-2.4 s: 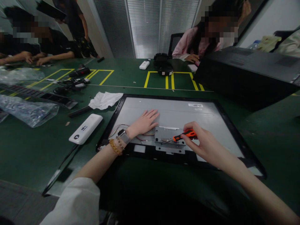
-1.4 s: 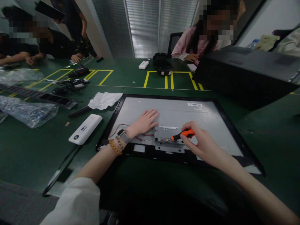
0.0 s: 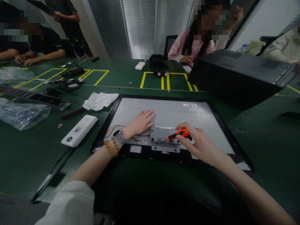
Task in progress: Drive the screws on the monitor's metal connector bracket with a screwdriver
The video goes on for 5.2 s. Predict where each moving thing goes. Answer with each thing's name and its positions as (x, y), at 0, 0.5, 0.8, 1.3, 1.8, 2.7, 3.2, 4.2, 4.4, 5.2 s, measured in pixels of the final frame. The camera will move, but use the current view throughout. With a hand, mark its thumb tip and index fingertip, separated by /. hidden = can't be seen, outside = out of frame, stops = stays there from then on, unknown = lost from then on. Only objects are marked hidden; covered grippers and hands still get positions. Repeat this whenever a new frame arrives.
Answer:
orange and black screwdriver: (175, 135) (175, 136) (175, 136) (175, 136) (175, 138) (175, 137) (175, 136) (186, 133) (191, 134) (187, 136)
right hand: (177, 136)/(175, 131) (176, 134)/(172, 130) (183, 134)/(175, 128) (177, 135)/(173, 132) (180, 138)/(173, 134) (177, 137)/(177, 134) (176, 139)/(176, 134) (188, 131)/(192, 129) (190, 132)/(193, 130) (187, 138)/(186, 135)

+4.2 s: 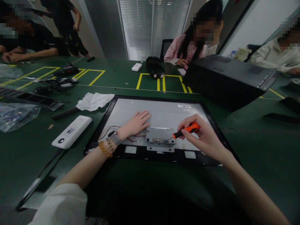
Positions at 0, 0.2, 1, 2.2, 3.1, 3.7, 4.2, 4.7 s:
right hand: (182, 131)/(185, 129) (184, 132)/(186, 130) (181, 138)/(180, 135) (179, 130)/(183, 131) (182, 132)/(181, 133) (187, 135)/(182, 135) (181, 135)/(178, 133) (188, 133)/(182, 132)

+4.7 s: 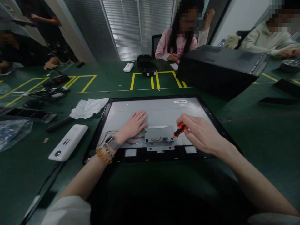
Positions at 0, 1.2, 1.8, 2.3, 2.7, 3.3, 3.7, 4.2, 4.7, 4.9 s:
right hand: (184, 129)/(178, 129) (180, 132)/(176, 130) (175, 133)/(178, 131) (181, 132)/(177, 129) (176, 129)/(179, 128) (176, 128)/(177, 127) (178, 128)/(176, 122) (175, 127)/(180, 128) (178, 127)/(177, 124) (181, 128)/(178, 124)

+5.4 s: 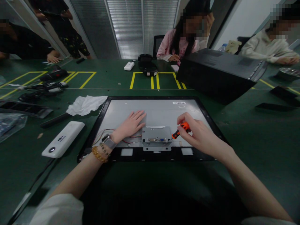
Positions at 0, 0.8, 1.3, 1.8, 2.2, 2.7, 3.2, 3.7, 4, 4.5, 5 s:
right hand: (177, 128)/(178, 126) (177, 131)/(176, 131) (180, 135)/(178, 133) (175, 133)/(177, 131) (175, 132)/(174, 128) (174, 129)/(177, 129) (174, 130)/(178, 130) (176, 130)/(177, 130) (174, 128)/(178, 128) (178, 131)/(178, 130) (177, 130)/(175, 127)

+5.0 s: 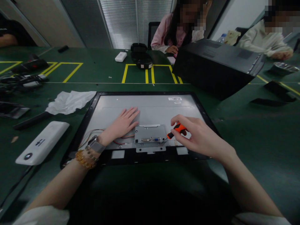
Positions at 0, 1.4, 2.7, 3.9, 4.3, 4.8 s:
right hand: (172, 132)/(171, 128) (170, 130)/(171, 130) (173, 128)/(171, 128) (170, 134)/(174, 131) (173, 133)/(172, 129) (177, 135)/(175, 132)

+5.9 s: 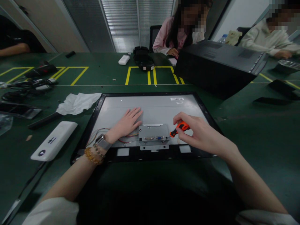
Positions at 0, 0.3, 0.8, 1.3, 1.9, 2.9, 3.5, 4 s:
right hand: (176, 131)/(174, 126) (173, 131)/(175, 130) (177, 129)/(177, 127) (177, 129)/(178, 128) (176, 129)/(178, 128) (177, 130)/(178, 127) (177, 128)/(178, 129) (183, 131)/(179, 130)

